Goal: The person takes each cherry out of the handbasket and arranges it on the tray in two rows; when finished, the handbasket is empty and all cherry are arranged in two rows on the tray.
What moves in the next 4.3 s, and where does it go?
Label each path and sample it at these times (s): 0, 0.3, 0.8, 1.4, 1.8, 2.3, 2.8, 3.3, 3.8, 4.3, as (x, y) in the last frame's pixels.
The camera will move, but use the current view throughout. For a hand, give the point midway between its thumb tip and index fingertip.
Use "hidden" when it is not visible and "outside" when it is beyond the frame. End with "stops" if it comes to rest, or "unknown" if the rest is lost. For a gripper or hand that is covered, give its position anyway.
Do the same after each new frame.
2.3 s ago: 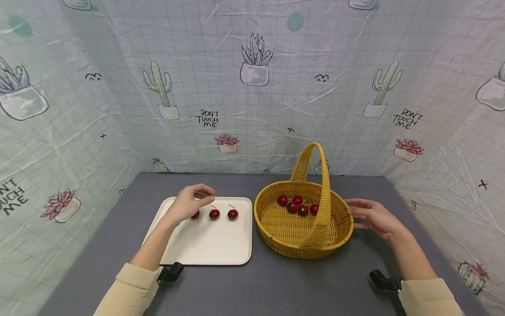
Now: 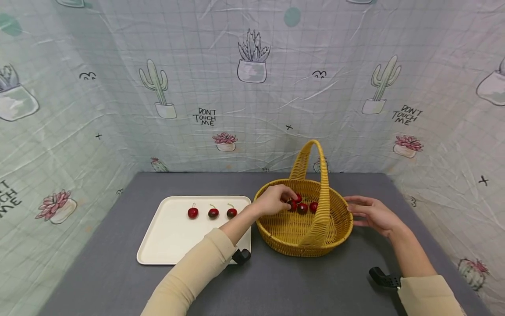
dark red cherry: (293, 206) (293, 207) (295, 209) (294, 212) (291, 212) (286, 208) (279, 202) (268, 197) (250, 197) (233, 197)
left hand: (293, 204) (293, 206) (295, 210) (294, 215) (292, 215) (289, 212) (282, 206) (271, 200) (252, 200) (235, 199)

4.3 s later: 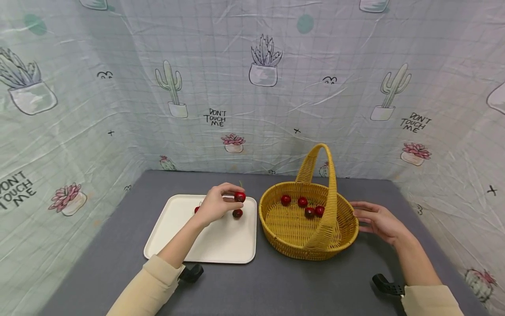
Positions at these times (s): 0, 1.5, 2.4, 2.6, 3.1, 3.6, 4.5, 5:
dark red cherry: (240, 197) (192, 203) (183, 209) (182, 209) (182, 209) hidden hidden (183, 209)
left hand: (242, 199) (193, 205) (184, 212) (183, 212) (182, 211) (187, 202) (225, 190) (252, 189)

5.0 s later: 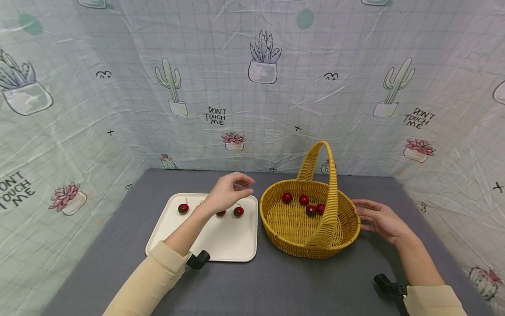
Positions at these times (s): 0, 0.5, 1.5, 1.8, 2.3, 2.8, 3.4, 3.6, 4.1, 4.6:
dark red cherry: (311, 211) (311, 211) (311, 211) (311, 211) (313, 210) (314, 211) (311, 214) (308, 215) (299, 210) (291, 204)
left hand: (252, 188) (278, 196) (310, 205) (314, 206) (315, 208) (315, 213) (312, 220) (309, 220) (302, 214) (293, 207)

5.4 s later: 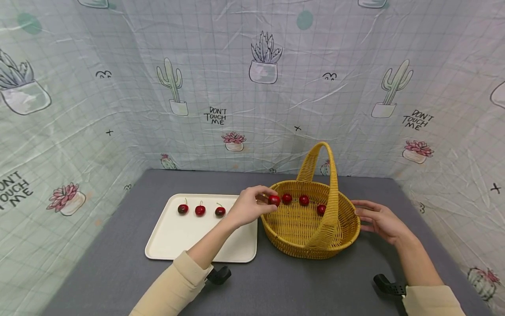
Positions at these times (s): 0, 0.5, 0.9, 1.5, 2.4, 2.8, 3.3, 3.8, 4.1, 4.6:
dark red cherry: (274, 201) (259, 207) (248, 219) (240, 235) (236, 235) stops
left hand: (276, 202) (261, 210) (250, 222) (241, 239) (234, 239) (236, 227) (257, 214) (280, 209) (288, 204) (291, 200)

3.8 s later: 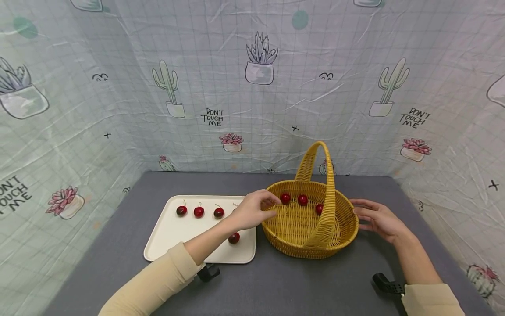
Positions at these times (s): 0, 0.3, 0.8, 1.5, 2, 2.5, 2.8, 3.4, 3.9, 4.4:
dark red cherry: (286, 198) (286, 198) (286, 198) (289, 200) (292, 203) (296, 208) (296, 209) (294, 207) (290, 203) (275, 197)
left hand: (278, 209) (286, 204) (289, 200) (291, 202) (293, 204) (296, 208) (298, 210) (297, 210) (294, 206) (279, 198)

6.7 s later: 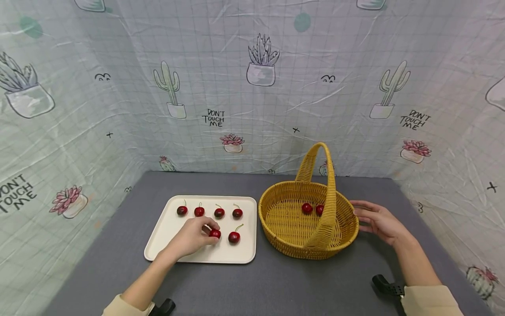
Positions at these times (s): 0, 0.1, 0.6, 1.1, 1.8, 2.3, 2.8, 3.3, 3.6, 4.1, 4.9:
left hand: (216, 236) (216, 237) (217, 235) (216, 236) (219, 223) (246, 214) (265, 209) (287, 207) (297, 208) (307, 205) (311, 210)

